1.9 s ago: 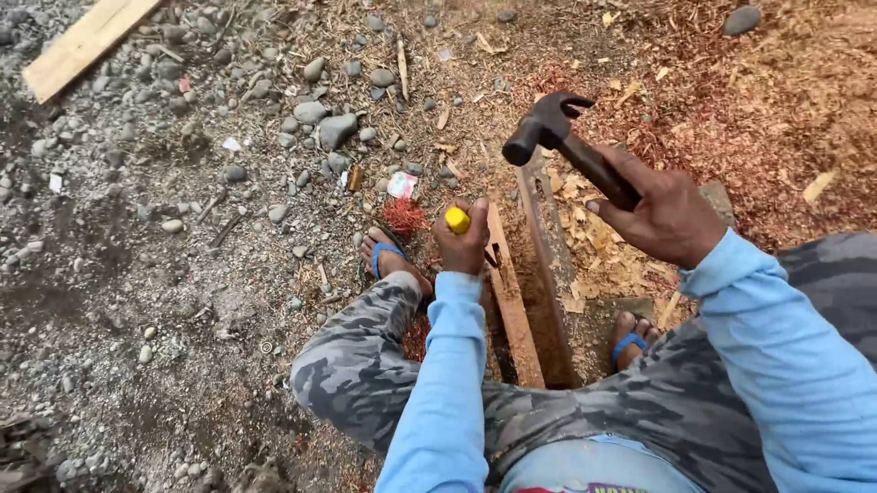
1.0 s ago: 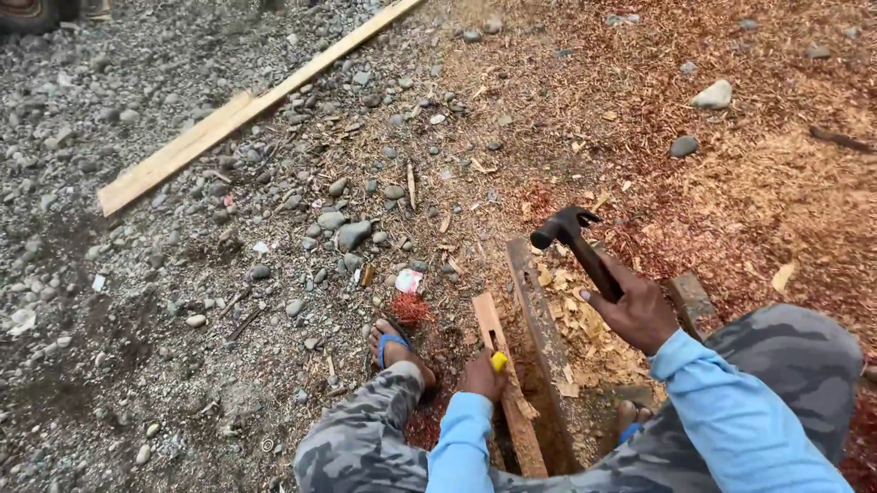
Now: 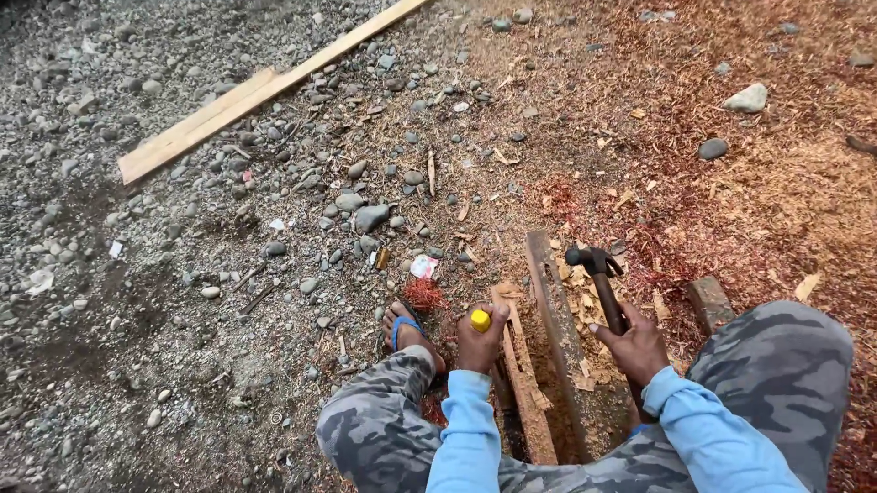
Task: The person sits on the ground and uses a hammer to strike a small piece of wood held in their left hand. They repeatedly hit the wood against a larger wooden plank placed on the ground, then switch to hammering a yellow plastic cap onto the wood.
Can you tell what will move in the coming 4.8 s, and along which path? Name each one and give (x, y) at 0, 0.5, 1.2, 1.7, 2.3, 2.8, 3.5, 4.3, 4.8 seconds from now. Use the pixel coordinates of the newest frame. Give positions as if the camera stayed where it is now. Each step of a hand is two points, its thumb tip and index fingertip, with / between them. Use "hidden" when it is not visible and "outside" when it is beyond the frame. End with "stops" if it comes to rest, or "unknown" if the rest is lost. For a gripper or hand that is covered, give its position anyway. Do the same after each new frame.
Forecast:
claw hammer with dark wooden handle: (607, 299) (613, 306) (616, 305) (604, 313) (605, 324) (607, 323) (605, 319) (601, 328) (599, 330)
chisel with yellow handle: (481, 323) (465, 317) (440, 323) (486, 305) (472, 303) (481, 308) (479, 299) (475, 253) (485, 280)
left hand: (504, 309)/(499, 319) (481, 294)/(480, 305) (453, 301)/(436, 292) (515, 296)/(504, 283) (491, 283)/(490, 299) (497, 288)/(497, 305) (497, 279)/(494, 297) (487, 232)/(488, 249) (501, 265)/(502, 281)
right hand: (596, 331)/(609, 316) (597, 332)/(615, 317) (592, 326)/(606, 311) (588, 339)/(604, 324) (595, 352)/(606, 334) (597, 353)/(608, 328) (589, 344)/(605, 323) (589, 353)/(606, 324) (587, 354)/(602, 334)

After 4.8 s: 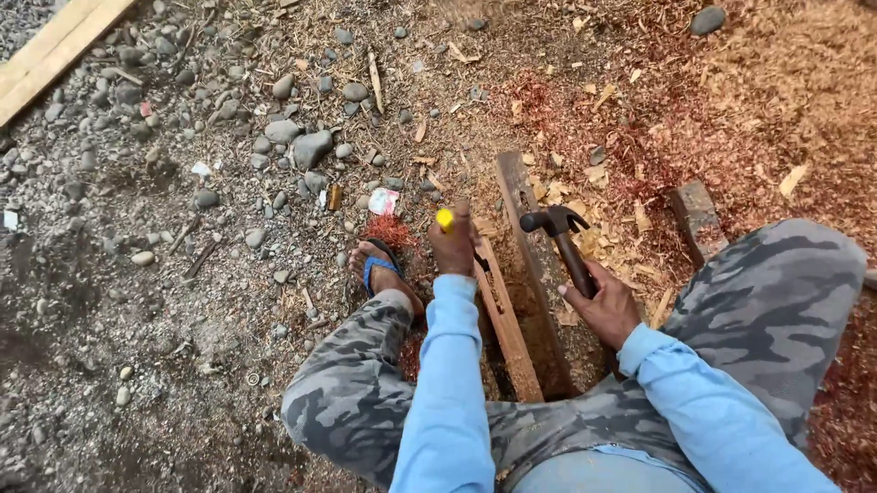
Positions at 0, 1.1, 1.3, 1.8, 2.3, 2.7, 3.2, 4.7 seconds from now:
claw hammer with dark wooden handle: (573, 260) (575, 260) (576, 260) (576, 258) (579, 258) (594, 229) (521, 187) (620, 247)
chisel with yellow handle: (448, 222) (456, 226) (455, 225) (467, 229) (457, 226) (489, 209) (482, 196) (457, 235)
left hand: (463, 203)/(466, 219) (476, 209)/(473, 223) (476, 208)/(469, 218) (490, 213)/(488, 225) (481, 210)/(478, 226) (512, 202)/(503, 206) (509, 188)/(498, 179) (480, 218)/(477, 235)
right hand: (562, 289)/(576, 263) (564, 290)/(578, 261) (565, 289)/(578, 259) (566, 291)/(578, 263) (567, 291)/(581, 264) (578, 260)/(595, 232) (558, 220)/(534, 171) (600, 283)/(616, 241)

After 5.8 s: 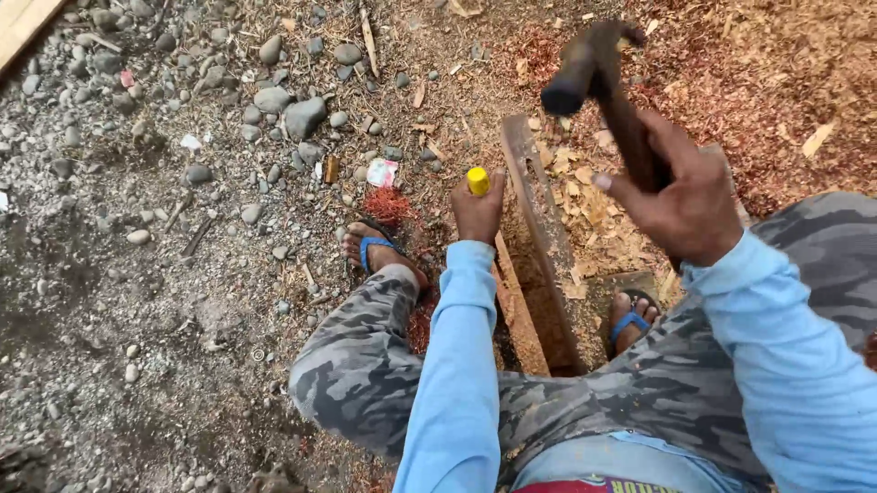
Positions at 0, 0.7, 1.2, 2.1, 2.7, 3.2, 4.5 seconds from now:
claw hammer with dark wooden handle: (628, 134) (533, 183) (601, 202) (624, 247) (621, 275) (573, 280) (563, 248)
chisel with yellow handle: (477, 183) (488, 226) (432, 233) (475, 219) (496, 226) (511, 248) hidden
left hand: (501, 172)/(496, 184) (515, 211)/(510, 222) (452, 209)/(450, 224) (499, 225)/(486, 202) (512, 234)/(504, 225) (512, 251)/(516, 239) (519, 235)/(520, 204)
right hand: (601, 179)/(622, 114) (563, 214)/(540, 161) (591, 239)/(607, 182) (599, 260)/(620, 246) (593, 287)/(617, 270) (565, 290)/(571, 268) (575, 276)/(580, 249)

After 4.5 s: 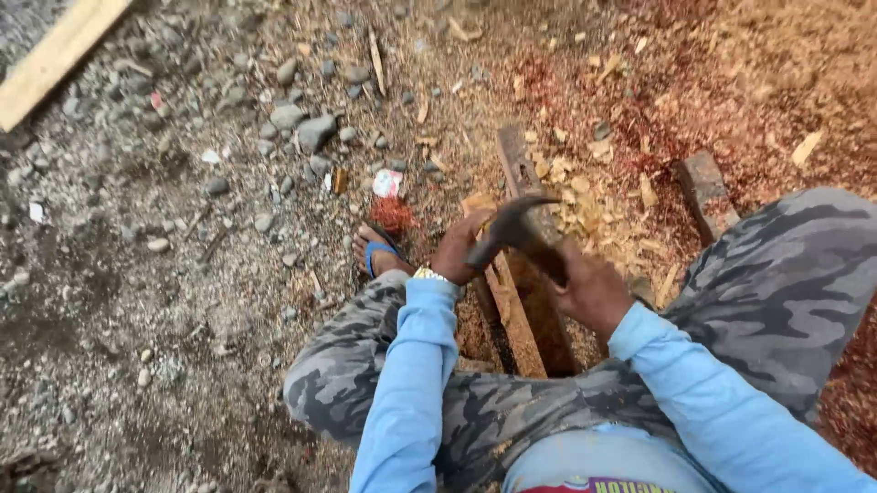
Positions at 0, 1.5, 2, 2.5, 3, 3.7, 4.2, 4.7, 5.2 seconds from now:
claw hammer with dark wooden handle: (540, 252) (568, 262) (493, 251) (505, 254) (502, 252) (563, 265) (565, 271) (587, 275) (570, 269)
chisel with yellow handle: hidden (445, 235) (451, 245) (456, 253) (461, 261) (445, 232) (464, 240) (494, 226) (482, 228)
left hand: (499, 241)/(498, 211) (473, 213)/(467, 228) (489, 223)/(481, 230) (491, 221)/(484, 215) (486, 242)/(482, 240) (469, 208)/(462, 232) (483, 210)/(474, 230) (524, 226)/(502, 225) (513, 232)/(499, 227)
right hand: (553, 279)/(556, 251) (542, 282)/(554, 260) (531, 275)/(525, 245) (541, 277)/(537, 251) (528, 272)/(524, 246) (556, 287)/(566, 261) (554, 291)/(566, 263) (560, 288)/(568, 256) (547, 280)/(561, 250)

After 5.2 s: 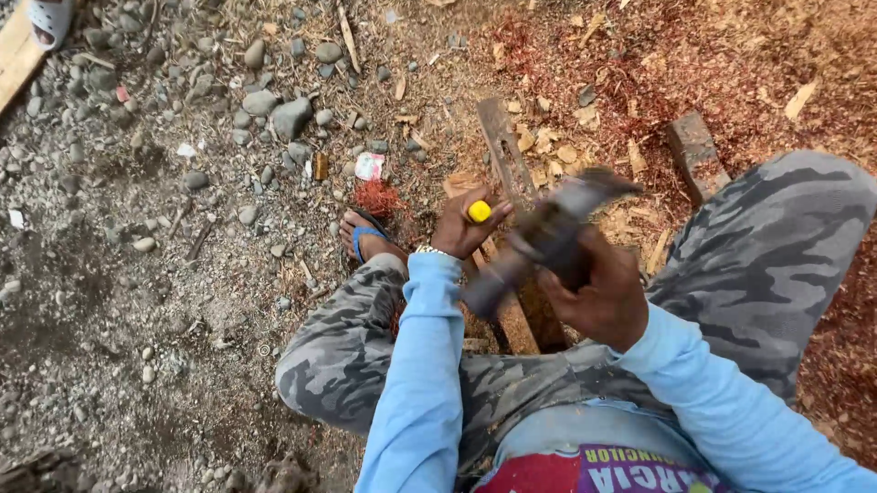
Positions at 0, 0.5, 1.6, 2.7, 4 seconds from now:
claw hammer with dark wooden handle: (565, 256) (589, 278) (565, 243) (581, 233) (618, 243)
chisel with yellow handle: (478, 212) (478, 215) (458, 183) (442, 187) (519, 337)
short reddish wood piece with slot: (489, 260) (489, 260) (489, 260) (489, 260) (494, 279)
left hand: (510, 215)/(495, 210) (506, 210)/(493, 209) (484, 174)/(470, 182) (465, 169)/(458, 187) (530, 358)/(538, 359)
right hand: (541, 268)/(555, 237) (545, 273)/(540, 261) (553, 271)/(553, 258) (562, 261)/(567, 245) (586, 271)/(592, 256)

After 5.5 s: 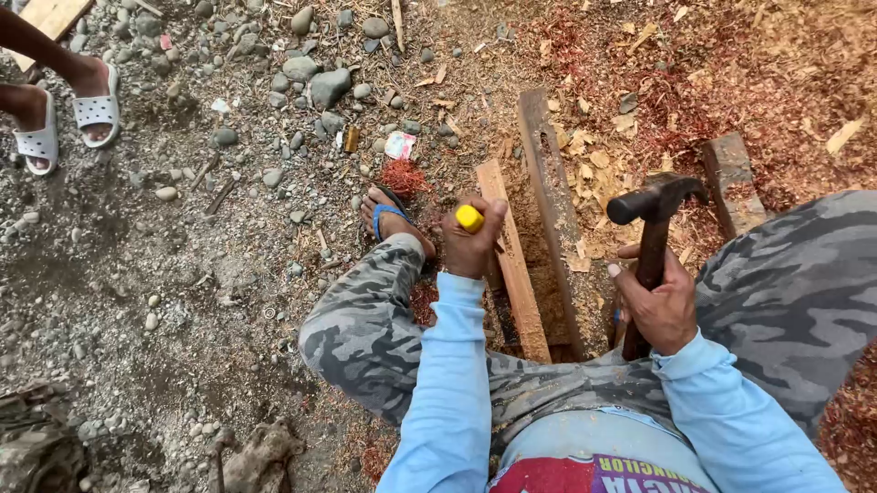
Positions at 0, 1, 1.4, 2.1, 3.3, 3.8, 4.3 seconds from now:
claw hammer with dark wooden handle: (652, 249) (633, 248) (565, 246) (560, 256) (587, 235) (604, 234) (619, 219)
chisel with yellow handle: (470, 220) (522, 227) hidden hidden (514, 207) (473, 183) (466, 173)
left hand: (501, 203)/(491, 219) (555, 215)/(533, 231) (549, 227)/(545, 214) (539, 244)/(538, 232) (542, 210)/(538, 223) (504, 170)/(488, 163) (489, 152)/(482, 168)
right hand: (613, 271)/(621, 257) (602, 277)/(613, 250) (589, 281)/(594, 253) (586, 297)/(589, 255) (587, 267)/(598, 248) (582, 264)/(599, 245) (600, 248)/(616, 219)

